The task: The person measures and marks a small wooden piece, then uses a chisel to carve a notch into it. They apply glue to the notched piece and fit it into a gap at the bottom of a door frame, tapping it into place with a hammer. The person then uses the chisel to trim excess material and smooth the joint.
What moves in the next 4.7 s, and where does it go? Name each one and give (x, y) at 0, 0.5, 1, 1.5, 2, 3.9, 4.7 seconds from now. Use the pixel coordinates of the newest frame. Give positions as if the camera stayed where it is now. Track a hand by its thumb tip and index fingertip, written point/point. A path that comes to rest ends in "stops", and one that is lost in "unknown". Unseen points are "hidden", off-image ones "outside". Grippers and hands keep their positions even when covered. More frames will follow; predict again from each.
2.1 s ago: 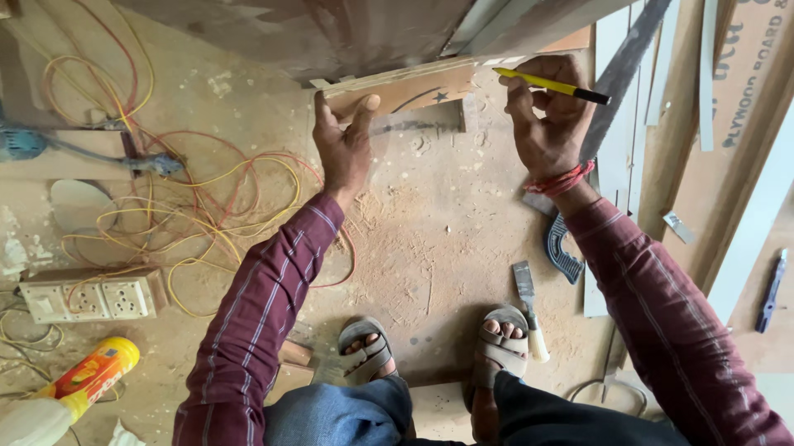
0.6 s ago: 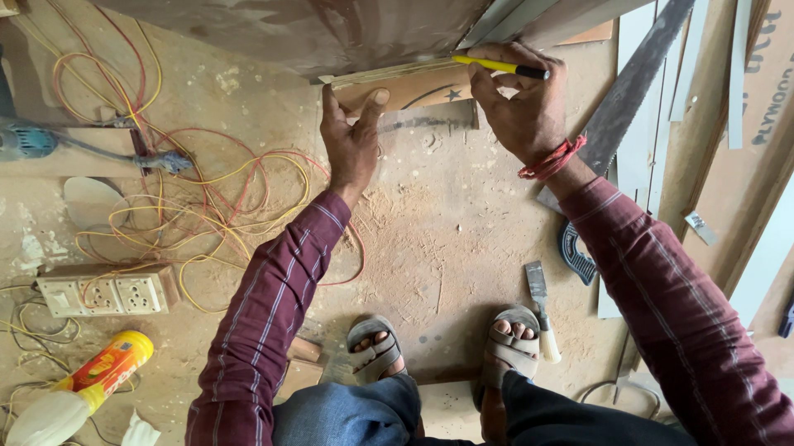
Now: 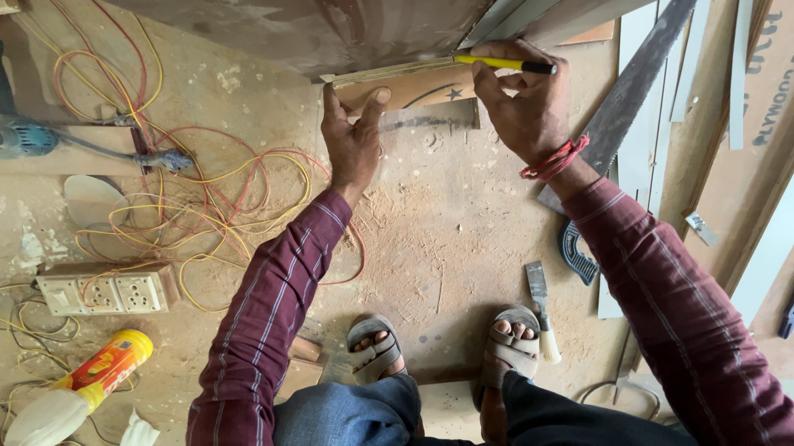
plywood strip with star print: (404, 85) (405, 85) (403, 85) (405, 85) (405, 96) (448, 78) (431, 106)
yellow pen with black cap: (505, 63) (507, 62) (503, 60) (542, 68) (559, 99) hidden hidden
left hand: (384, 92)/(360, 76) (384, 94)/(358, 70) (384, 92)/(355, 69) (381, 94)/(351, 67) (372, 99)/(354, 76) (455, 131)/(412, 63) (448, 139)/(453, 91)
right hand: (477, 63)/(473, 49) (475, 64)/(473, 51) (473, 63)/(471, 52) (511, 83)/(504, 78) (539, 95)/(534, 76) outside (555, 163)/(581, 141)

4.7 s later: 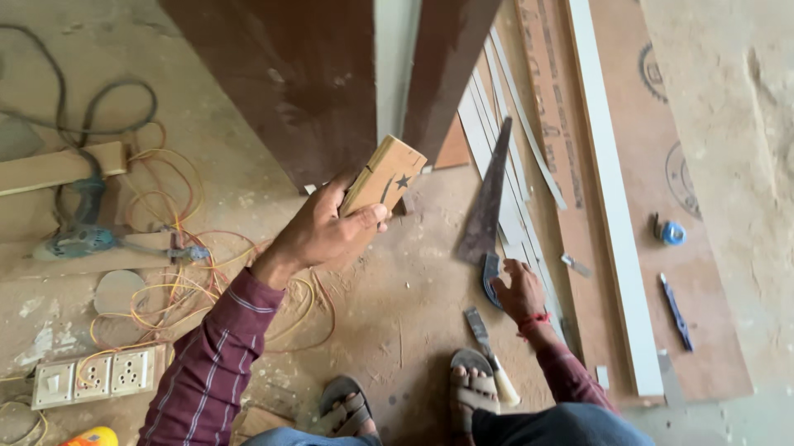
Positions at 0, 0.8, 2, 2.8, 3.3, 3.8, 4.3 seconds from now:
plywood strip with star print: (373, 196) (395, 265) (408, 257) outside outside outside outside
hand saw with blue handle: (486, 213) (486, 213) (515, 221) outside outside outside outside
left hand: (383, 209)/(385, 190) (402, 276)/(407, 262) (407, 280)/(405, 248) unknown
right hand: (491, 276)/(504, 258) (504, 303)/(522, 284) (512, 275)/(527, 272) (679, 206)/(668, 189) (634, 84)/(592, 73) outside/(561, 5) outside/(587, 4)

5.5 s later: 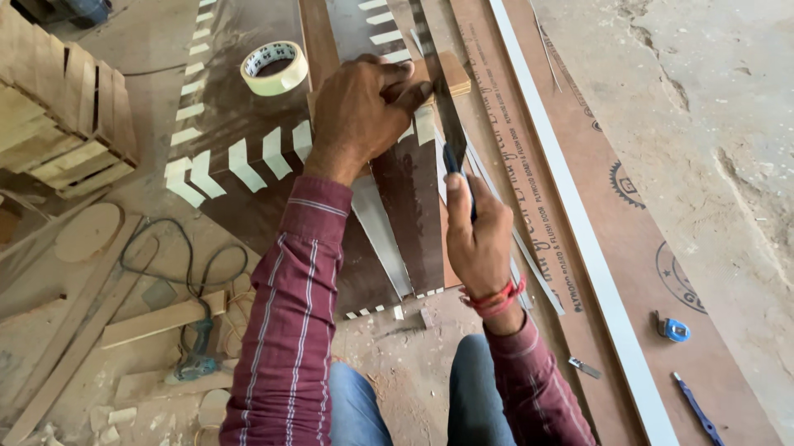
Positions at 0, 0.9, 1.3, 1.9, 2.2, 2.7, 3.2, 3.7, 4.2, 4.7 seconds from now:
plywood strip with star print: (414, 78) (424, 76) (425, 71) (426, 75) (429, 78) (433, 72) (434, 70) (433, 71) (433, 73) (432, 80)
hand saw with blue handle: (439, 87) (473, 183) (465, 141) (467, 165) (457, 124) (454, 112) (457, 76) (451, 76) (476, 209) (486, 213)
left hand: (429, 92)/(405, 79) (435, 84)/(411, 72) (422, 70)/(404, 79) (426, 71)/(409, 87) (425, 64)/(408, 83) (431, 66)/(417, 83) (430, 61)/(414, 84) (434, 64)/(417, 84) (433, 70)/(415, 87) (433, 76)/(414, 89)
right hand: (462, 194)/(460, 219) (497, 297)/(488, 318) (485, 257)/(474, 270) (486, 269)/(478, 268) (473, 232)/(472, 245) (469, 221)/(468, 222) (467, 194)/(467, 210) (464, 191)/(464, 198) (501, 335)/(497, 313) (508, 333)/(493, 349)

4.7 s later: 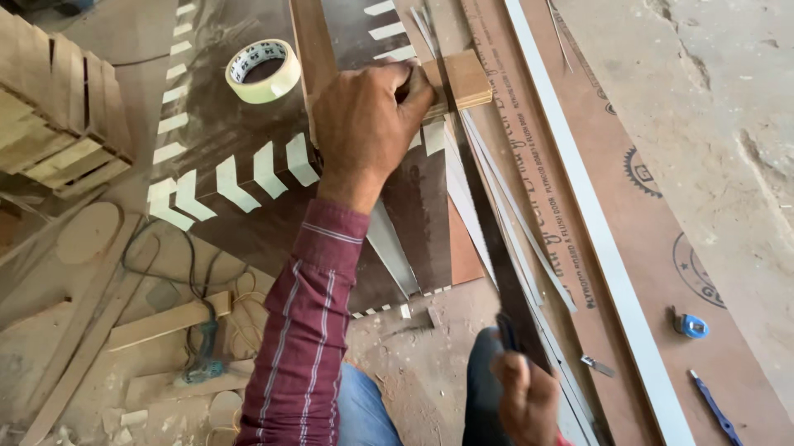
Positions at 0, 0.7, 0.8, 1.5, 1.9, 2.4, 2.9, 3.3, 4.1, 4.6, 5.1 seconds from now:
plywood strip with star print: (427, 84) (420, 74) (421, 71) (422, 74) (422, 70) (426, 74) (428, 74) (423, 71) stops
hand saw with blue handle: (486, 217) (484, 215) (460, 125) (443, 65) (475, 160) (478, 177) (487, 207) (444, 54) (484, 208) (441, 49) (447, 57)
left hand: (427, 80)/(409, 94) (416, 66)/(400, 93) (419, 67)/(404, 82) (426, 63)/(411, 75) (425, 68)/(407, 74) (431, 64)/(409, 78) (424, 61)/(407, 70) (428, 58)/(407, 77) (423, 56)/(408, 84) (428, 59)/(409, 73) (430, 59)/(409, 70)
right hand: (509, 340)/(494, 354) (516, 343)/(508, 343) (494, 265)/(490, 281) (458, 169)/(461, 183) (504, 284)/(495, 287) (506, 305)/(509, 294) (510, 344)/(498, 350) (472, 185)/(468, 199) (492, 325)/(484, 330) (471, 191)/(467, 201) (480, 201)/(473, 210)

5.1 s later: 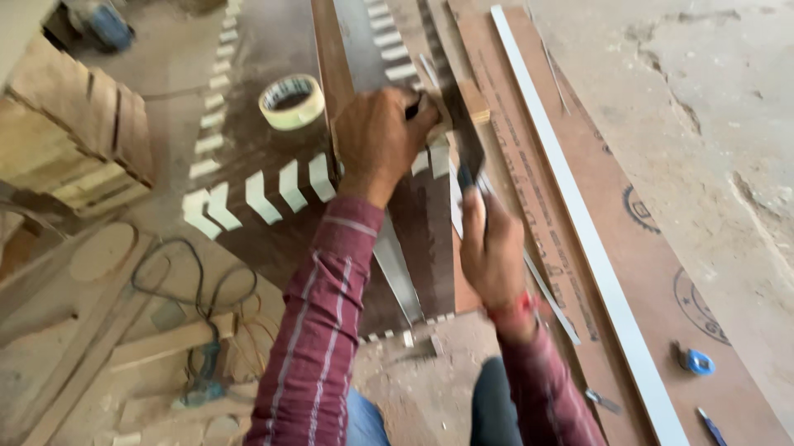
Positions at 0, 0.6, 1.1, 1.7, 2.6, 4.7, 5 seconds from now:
plywood strip with star print: (434, 108) (433, 109) (434, 112) (434, 113) (435, 118) hidden (428, 372)
hand saw with blue handle: (453, 99) (451, 98) (494, 228) (466, 163) (490, 220) (594, 331) (576, 354)
left hand: (438, 101)/(420, 109) (440, 99)/(420, 104) (433, 99)/(420, 114) (440, 102)/(420, 120) (435, 97)/(422, 121) (429, 286)/(410, 250) (440, 401)/(434, 358)
right hand: (480, 222)/(474, 232) (471, 204)/(468, 218) (523, 349)/(508, 356) (495, 281)/(490, 275) (505, 333)/(504, 344) (588, 390)/(617, 387) (509, 351)/(530, 331)

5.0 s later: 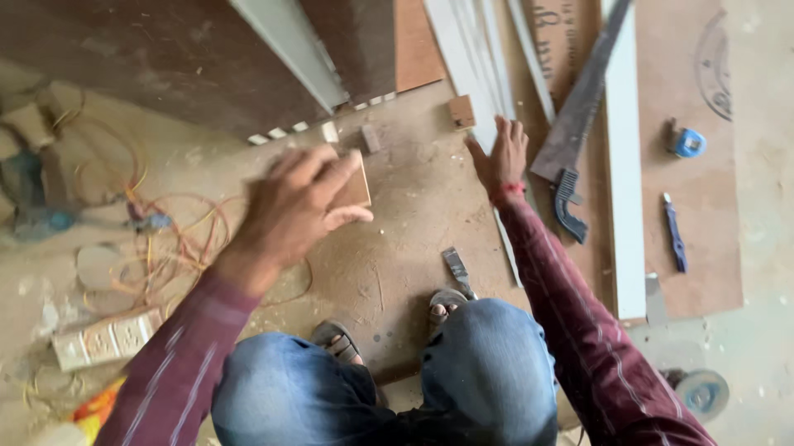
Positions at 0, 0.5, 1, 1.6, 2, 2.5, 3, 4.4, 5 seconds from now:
plywood strip with star print: (347, 183) (377, 250) (364, 257) stops
small plywood block: (462, 111) (394, 145) (350, 182) (342, 147) (336, 123) (338, 120) (334, 113) (337, 106) (336, 104)
left hand: (369, 219)/(357, 158) (393, 266)/(379, 233) (362, 192)/(364, 180) (353, 174)/(353, 166) (351, 156)/(361, 154) (349, 151)/(359, 148) (344, 143)/(356, 143) (341, 127)/(342, 131) (340, 123)/(342, 132)
right hand: (464, 137)/(496, 109) (412, 155)/(415, 142) (387, 180)/(380, 190) (370, 159)/(375, 150) (362, 139)/(358, 131) (363, 137)/(362, 129) (360, 130)/(356, 125) (358, 125)/(360, 121) (346, 119)/(359, 123)

